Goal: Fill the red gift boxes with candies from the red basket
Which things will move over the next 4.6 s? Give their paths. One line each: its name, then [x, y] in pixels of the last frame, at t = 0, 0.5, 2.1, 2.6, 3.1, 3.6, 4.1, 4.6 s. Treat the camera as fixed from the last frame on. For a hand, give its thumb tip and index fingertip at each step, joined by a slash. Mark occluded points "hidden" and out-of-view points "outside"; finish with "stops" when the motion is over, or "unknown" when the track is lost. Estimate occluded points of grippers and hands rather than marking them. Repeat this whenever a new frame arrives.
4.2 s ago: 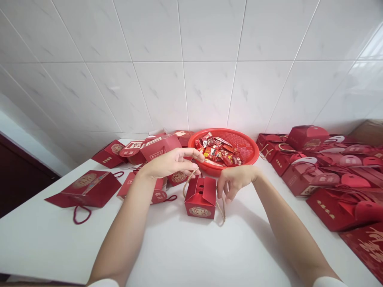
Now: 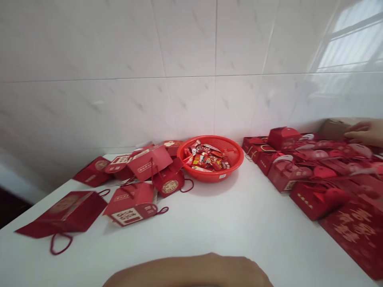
dark red gift box with gold emblem and red handles: [169, 180] [169, 180] [195, 195] [191, 203] [204, 213] [210, 206] [213, 206] [213, 206]

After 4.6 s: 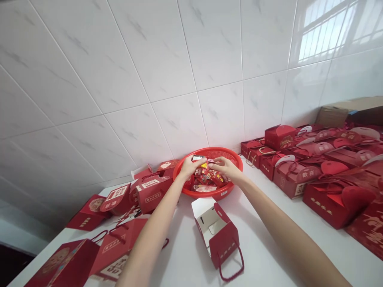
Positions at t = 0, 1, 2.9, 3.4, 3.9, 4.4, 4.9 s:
dark red gift box with gold emblem and red handles: [217, 233] [217, 233] [217, 233] [223, 236] [225, 236] [228, 235] [233, 237]
handful of red and yellow wrapped candies: [205, 166] [220, 162] [204, 195] [209, 199] [218, 202] [223, 217] [226, 216]
left hand: [209, 161]/[204, 160] [208, 178]/[210, 172] [200, 213]/[199, 211] [199, 249]/[207, 221] [200, 249]/[209, 217] [203, 249]/[211, 228] [203, 248]/[213, 227]
right hand: [208, 166]/[211, 163] [218, 154]/[220, 154] unknown

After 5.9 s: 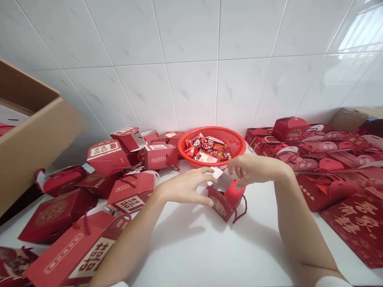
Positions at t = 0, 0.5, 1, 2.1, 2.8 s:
dark red gift box with gold emblem and red handles: [226, 198] [237, 206] [232, 206] [228, 199] [229, 200]
left hand: [216, 205]/[218, 189] [231, 209]/[235, 214] [238, 208]/[234, 202] [233, 195]/[231, 183] [245, 212]/[246, 168]
right hand: [237, 188]/[233, 179] [239, 183]/[234, 177] [231, 178]/[232, 177] [247, 188]/[253, 191] [231, 175]/[226, 178]

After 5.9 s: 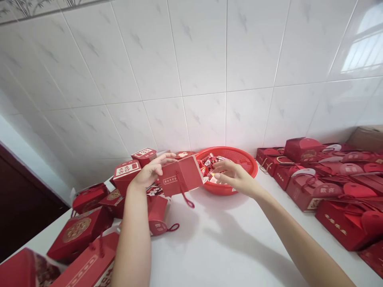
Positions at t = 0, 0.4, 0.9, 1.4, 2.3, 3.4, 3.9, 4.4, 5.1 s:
pinkish-red gift box with cream label: [181, 175] [215, 199] [231, 215] [224, 218] stops
left hand: [161, 174]/[175, 158] [195, 185]/[212, 171] [223, 210]/[226, 208] [215, 194]/[218, 189] [222, 156]/[222, 159] [232, 179]/[235, 174] [241, 179]/[240, 175] [234, 168]/[234, 166] [227, 163]/[229, 155]
right hand: [214, 176]/[212, 170] [234, 187]/[222, 177] [234, 196]/[227, 191] [233, 187]/[235, 187] [235, 155]/[236, 155] [241, 153]/[245, 150] [243, 153]/[246, 150] unknown

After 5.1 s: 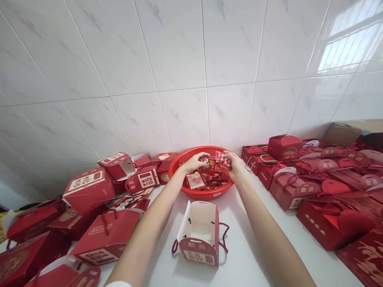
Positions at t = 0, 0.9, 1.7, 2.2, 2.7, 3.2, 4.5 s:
pinkish-red gift box with cream label: [200, 234] [200, 234] [197, 240] [199, 238] [200, 239] [201, 238] [208, 231]
handful of red and white wrapped candies: [220, 163] [206, 162] [183, 207] [197, 209] [196, 229] [198, 231] hidden
left hand: [209, 166]/[211, 157] [196, 158]/[194, 155] [177, 241]/[186, 214] [179, 244]/[190, 212] [181, 243]/[189, 214] [186, 237]/[191, 211] [204, 223]/[196, 216]
right hand: [223, 156]/[224, 152] [206, 161]/[208, 155] [186, 206]/[175, 204] [197, 211]/[188, 213] [180, 211]/[172, 218] [217, 214]/[211, 216] [214, 222]/[206, 211]

